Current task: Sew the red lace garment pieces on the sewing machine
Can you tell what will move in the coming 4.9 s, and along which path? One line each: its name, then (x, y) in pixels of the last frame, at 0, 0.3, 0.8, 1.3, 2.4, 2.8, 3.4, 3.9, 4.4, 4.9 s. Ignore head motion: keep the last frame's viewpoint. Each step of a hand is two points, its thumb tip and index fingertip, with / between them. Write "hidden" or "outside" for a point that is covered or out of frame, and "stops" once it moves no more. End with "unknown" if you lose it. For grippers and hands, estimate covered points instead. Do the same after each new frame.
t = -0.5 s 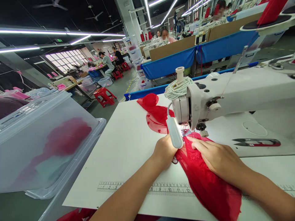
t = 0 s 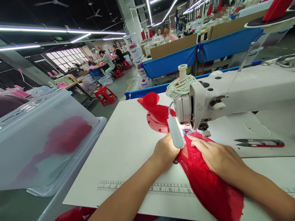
right hand: (207, 150)/(191, 143) (207, 148)/(191, 142) (205, 150)/(190, 143) (205, 150)/(190, 143) (200, 148)/(190, 144) (205, 149)/(191, 144) stops

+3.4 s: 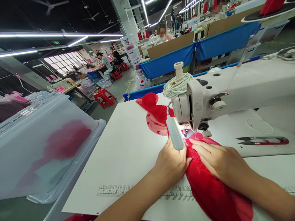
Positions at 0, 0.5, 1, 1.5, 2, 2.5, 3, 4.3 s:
left hand: (190, 156)/(185, 152) (192, 157)/(185, 148) (194, 158)/(186, 146) (195, 158)/(186, 146) (193, 158)/(186, 146) (191, 154)/(186, 142) (187, 156)/(183, 146) (195, 161)/(187, 145)

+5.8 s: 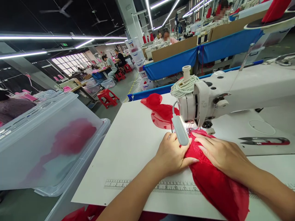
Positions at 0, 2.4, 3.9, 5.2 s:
red lace garment piece: (213, 177) (214, 171) (216, 171) (213, 167)
left hand: (201, 163)/(190, 141) (214, 184)/(188, 160) (208, 175)/(192, 147) (204, 170)/(192, 147)
right hand: (204, 144)/(195, 140) (212, 155)/(204, 157) (212, 148)/(198, 147) (215, 149)/(205, 152)

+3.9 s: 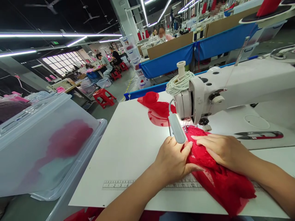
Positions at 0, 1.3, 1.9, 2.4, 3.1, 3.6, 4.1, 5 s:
red lace garment piece: (213, 167) (210, 164) (209, 164) (210, 164) (210, 164) (208, 160) stops
left hand: (206, 173)/(190, 145) (202, 167)/(189, 144) (185, 141)/(186, 145) (202, 163)/(188, 145) (201, 168)/(191, 142) (199, 162)/(189, 139) (197, 156)/(184, 149) (204, 169)/(189, 143)
right hand: (209, 145)/(195, 144) (212, 146)/(202, 149) (210, 146)/(200, 150) (212, 147)/(200, 150) (213, 146)/(199, 148) (209, 141)/(198, 144) (213, 141)/(200, 148) (210, 139)/(204, 146)

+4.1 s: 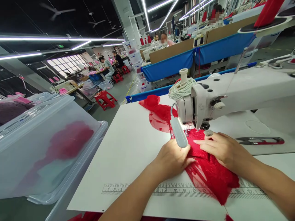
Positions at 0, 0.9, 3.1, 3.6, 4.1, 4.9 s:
red lace garment piece: (210, 166) (210, 165) hidden hidden (203, 158) (198, 149)
left hand: (199, 160)/(186, 153) (206, 174)/(191, 147) unknown

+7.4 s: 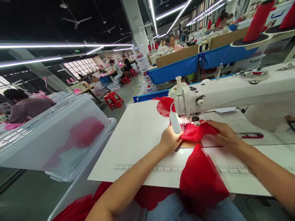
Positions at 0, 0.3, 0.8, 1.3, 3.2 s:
red lace garment piece: (195, 133) (195, 140) (191, 142) stops
left hand: (180, 136)/(178, 141) (180, 135)/(181, 139) (182, 138)/(183, 139) (180, 139)/(183, 138) (178, 138)/(184, 137)
right hand: (203, 132)/(197, 129) (202, 135)/(194, 139) (198, 136)/(194, 143) (199, 136)/(195, 143) unknown

